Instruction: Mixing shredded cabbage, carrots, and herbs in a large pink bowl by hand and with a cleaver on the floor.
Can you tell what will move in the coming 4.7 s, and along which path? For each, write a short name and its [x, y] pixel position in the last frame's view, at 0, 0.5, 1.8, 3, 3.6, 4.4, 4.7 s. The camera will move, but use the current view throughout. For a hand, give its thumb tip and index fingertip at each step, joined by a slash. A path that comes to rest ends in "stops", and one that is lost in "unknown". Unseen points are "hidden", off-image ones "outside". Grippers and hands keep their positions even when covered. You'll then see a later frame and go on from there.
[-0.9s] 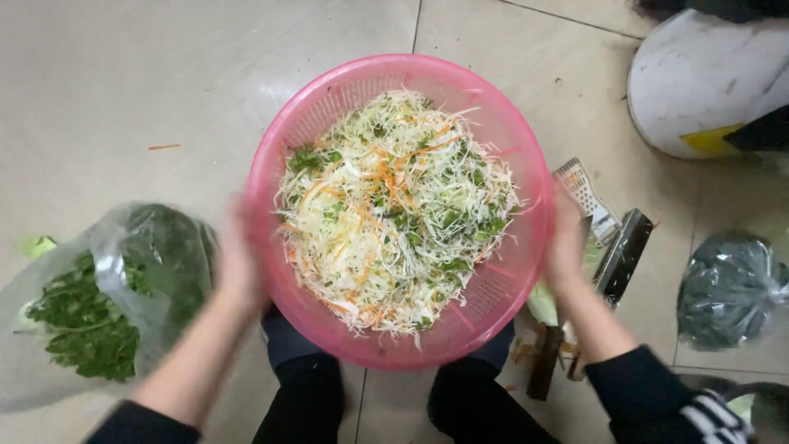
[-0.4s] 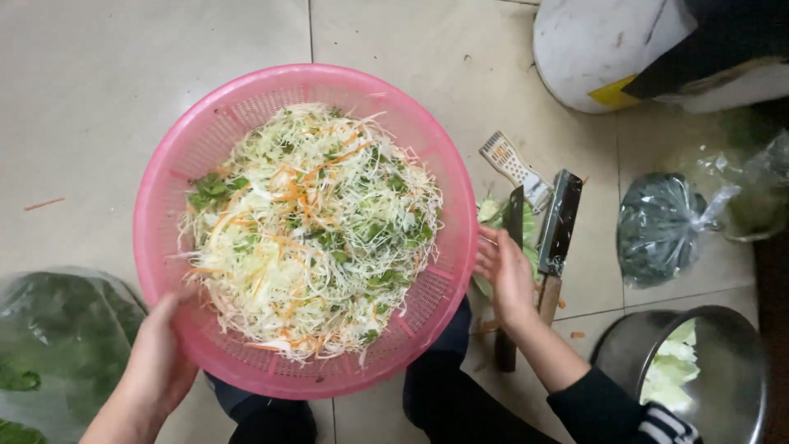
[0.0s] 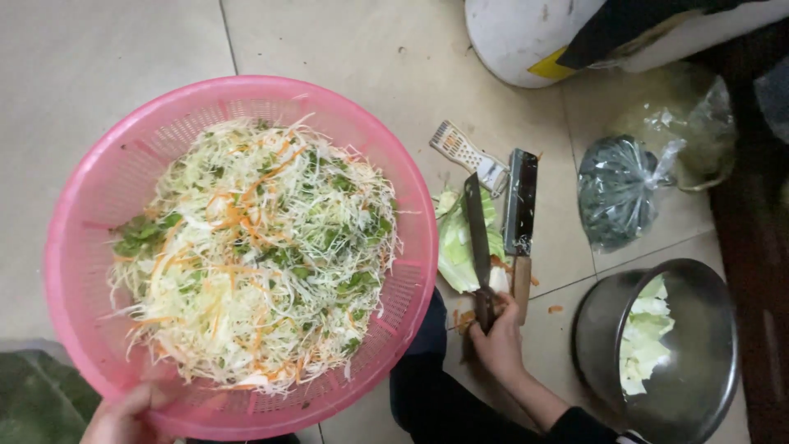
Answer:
pink colander bowl of shredded vegetables: [242, 257] [135, 175] [109, 166] [88, 162] [111, 154] stops
long gray knife with riveted wooden handle: [478, 253] [521, 231] [218, 146] [214, 159] stops
dark cleaver with light wooden handle: [520, 232] [499, 234] [217, 71] [206, 82] stops
white handheld grater-peeler: [470, 157] [470, 157] hidden [452, 141] [280, 61] [259, 106] [259, 106]
clear plastic bag of leafy green herbs: [43, 395] [43, 395] [43, 395] [43, 395] [43, 395] outside [133, 430]
left hand: [157, 402]/[167, 368] [87, 346]/[114, 291] [122, 314]/[144, 304] [65, 310]/[90, 299] [175, 437]/[172, 402] outside outside
right hand: [476, 324]/[503, 296] [510, 278]/[528, 277] [312, 181]/[306, 112] [463, 172]/[485, 132] [321, 106]/[330, 56] outside outside

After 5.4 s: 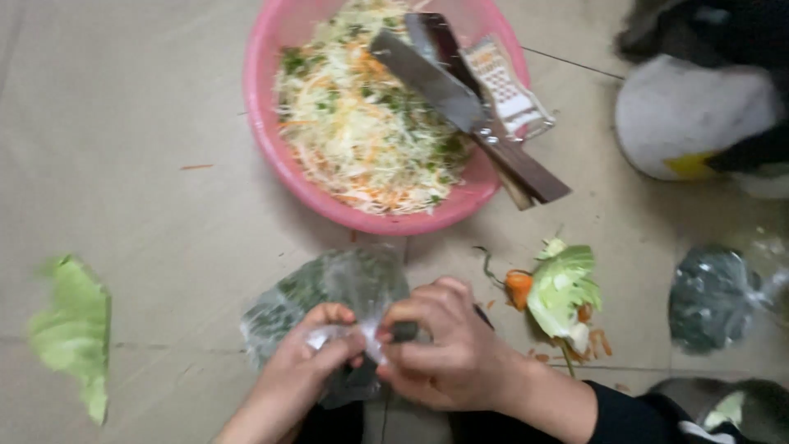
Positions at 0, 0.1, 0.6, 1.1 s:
clear plastic bag of leafy green herbs: [327, 311] [321, 315] [362, 317] [443, 267]
left hand: [353, 344]/[353, 323] [378, 384]/[378, 367] [325, 357]/[328, 334] [385, 308]/[378, 303]
right hand: [387, 363]/[391, 359] [415, 388]/[423, 382] [493, 347]/[451, 334] [673, 279]/[642, 281]

